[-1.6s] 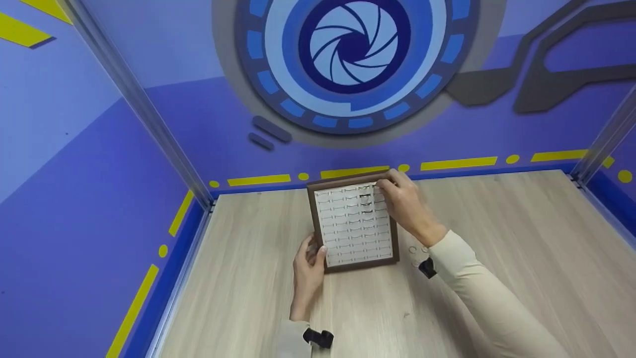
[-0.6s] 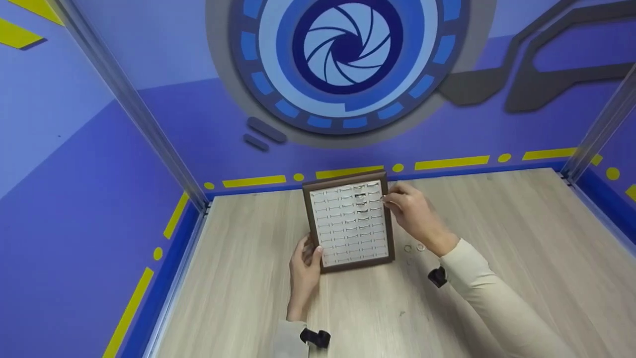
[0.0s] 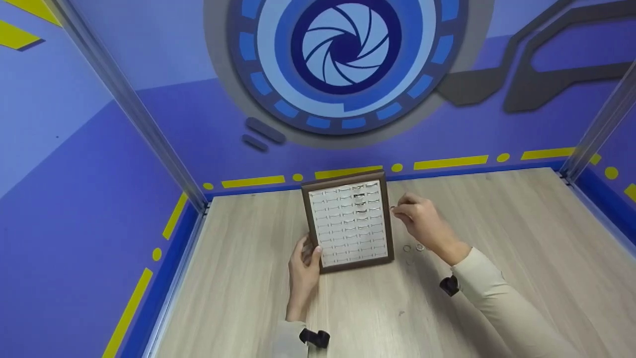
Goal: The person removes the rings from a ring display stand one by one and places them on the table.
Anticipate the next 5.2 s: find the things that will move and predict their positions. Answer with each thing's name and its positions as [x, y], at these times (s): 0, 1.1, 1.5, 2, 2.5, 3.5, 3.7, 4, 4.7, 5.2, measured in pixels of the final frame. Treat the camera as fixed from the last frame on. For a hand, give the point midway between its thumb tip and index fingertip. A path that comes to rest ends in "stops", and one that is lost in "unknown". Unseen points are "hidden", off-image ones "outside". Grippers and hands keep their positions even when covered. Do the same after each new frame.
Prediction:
dark copper ring: [394, 210] [413, 231] [417, 239] [420, 247] [420, 256] stops
right hand: [397, 216] [419, 239] [422, 247] [424, 254] [426, 262] [425, 264] [425, 261] [419, 250] [389, 227] [371, 218]

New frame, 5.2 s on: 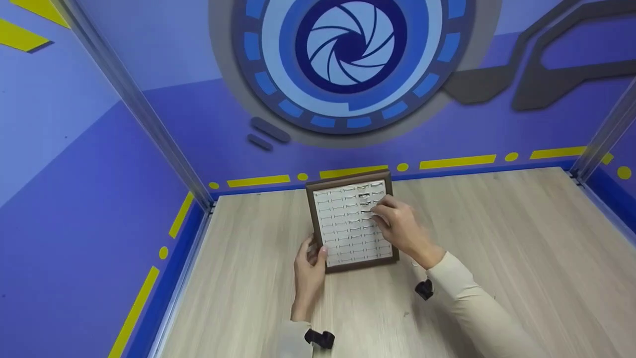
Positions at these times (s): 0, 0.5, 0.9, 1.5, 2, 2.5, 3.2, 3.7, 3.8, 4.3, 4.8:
thin silver ring: [366, 212] [365, 211] [365, 211] [367, 212] [370, 214] [380, 222] [409, 239] [424, 247] [427, 249] [440, 256] [440, 260]
right hand: [375, 218] [368, 214] [370, 215] [371, 218] [374, 221] [386, 228] [411, 243] [428, 253] [431, 255] [443, 262] [443, 268]

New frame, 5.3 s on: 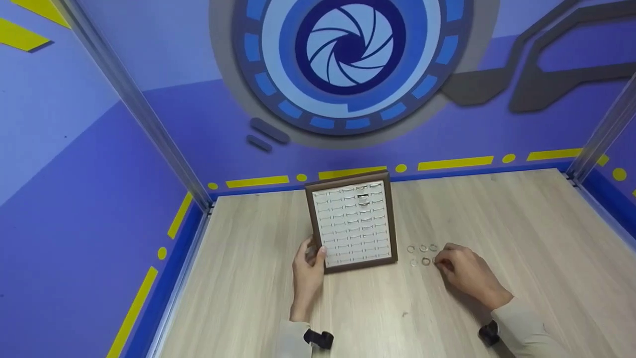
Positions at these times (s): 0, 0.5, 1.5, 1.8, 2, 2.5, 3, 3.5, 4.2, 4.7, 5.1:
right hand: [439, 268] [439, 267] [412, 238] [400, 229] [391, 223] [376, 213] [367, 210] [367, 209] [369, 210] [371, 213] [373, 215]

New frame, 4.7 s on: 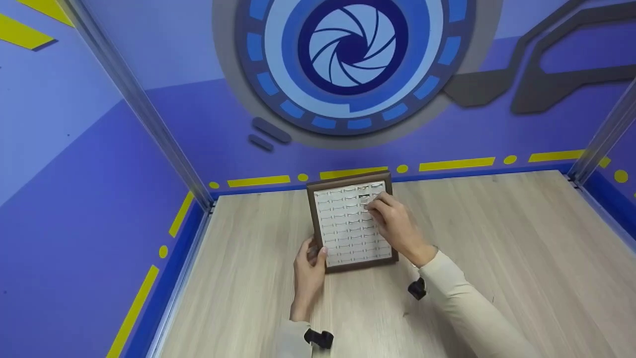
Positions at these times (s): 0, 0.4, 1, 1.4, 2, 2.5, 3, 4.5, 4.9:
silver band ring: [366, 207] [369, 210] [385, 226] [396, 235] [409, 256] [416, 272] [418, 279] stops
right hand: [372, 213] [374, 215] [390, 231] [402, 243] [415, 263] [421, 277] [423, 284] [389, 228] [375, 212]

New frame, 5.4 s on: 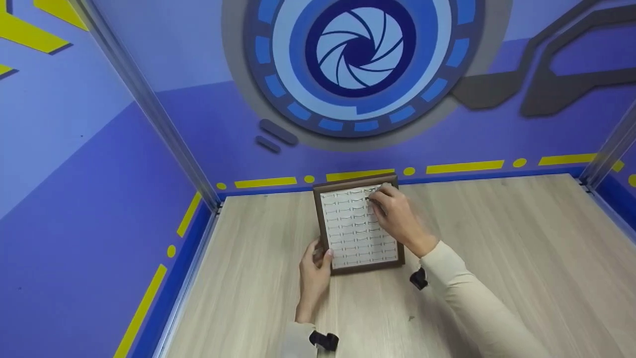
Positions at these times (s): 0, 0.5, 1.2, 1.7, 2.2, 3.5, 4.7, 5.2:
dark wide ring: [369, 198] [368, 198] [369, 198] [372, 198] [385, 215] [433, 270] [436, 281] [436, 280]
right hand: [373, 204] [373, 203] [374, 205] [376, 205] [388, 219] [437, 276] [439, 286] [434, 271]

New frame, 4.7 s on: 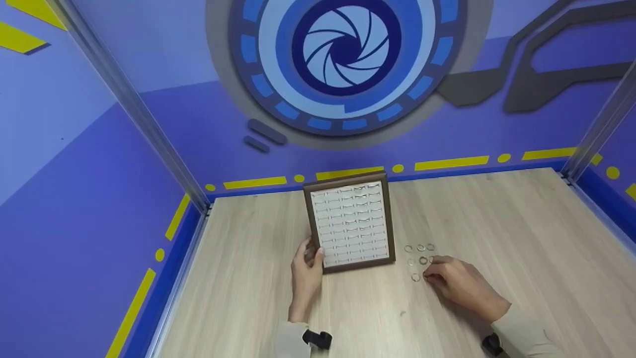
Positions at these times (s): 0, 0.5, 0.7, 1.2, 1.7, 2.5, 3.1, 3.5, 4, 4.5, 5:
pale gold ring: [360, 188] [360, 188] [360, 188] [360, 188] [360, 188] [360, 187] [359, 188] [360, 188] [363, 192] [380, 207] [399, 221]
right hand: [429, 280] [424, 266] [420, 256] [400, 231] [380, 210] [364, 192] [365, 193] [366, 194] [370, 198] [386, 212] [403, 227]

